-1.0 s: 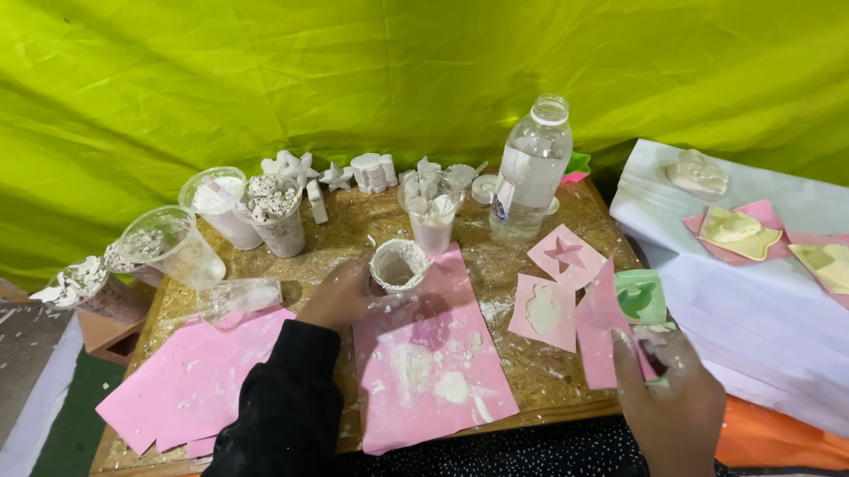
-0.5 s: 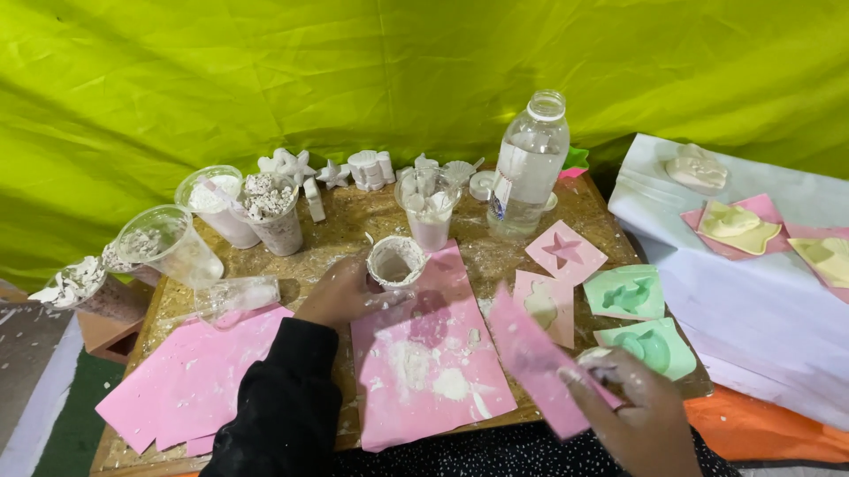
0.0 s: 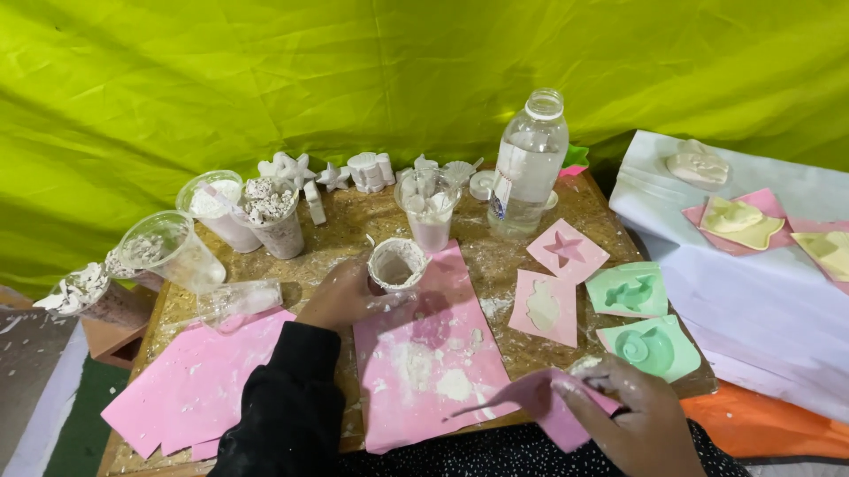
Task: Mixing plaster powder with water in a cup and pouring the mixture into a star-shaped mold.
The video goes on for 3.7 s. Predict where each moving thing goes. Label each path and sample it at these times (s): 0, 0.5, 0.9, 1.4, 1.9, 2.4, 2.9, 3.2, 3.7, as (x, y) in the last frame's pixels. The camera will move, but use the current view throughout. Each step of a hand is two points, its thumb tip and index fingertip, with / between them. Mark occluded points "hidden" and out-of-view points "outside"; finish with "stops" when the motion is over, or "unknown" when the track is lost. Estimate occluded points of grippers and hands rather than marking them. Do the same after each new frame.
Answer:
small pink sheet: (547, 400) (621, 325) (580, 339) (533, 304) (535, 295) (558, 307) (662, 280) outside outside
pink silicone mold filled with plaster: (544, 307) (544, 307) (544, 307) (547, 306) (550, 305) (552, 303) (667, 271) outside outside
left hand: (414, 307)/(398, 260) (412, 303)/(392, 269) (409, 304)/(393, 250) (406, 302)/(396, 253) (407, 300)/(397, 259) (410, 303)/(398, 246) (426, 301)/(413, 273) (408, 299)/(395, 261) (410, 304)/(394, 276)
right hand: (561, 392)/(569, 395) (653, 329)/(667, 338) (603, 335)/(610, 333) (535, 361)/(526, 318) (537, 342)/(521, 298) (596, 304)/(577, 280) (703, 289)/(680, 264) outside outside

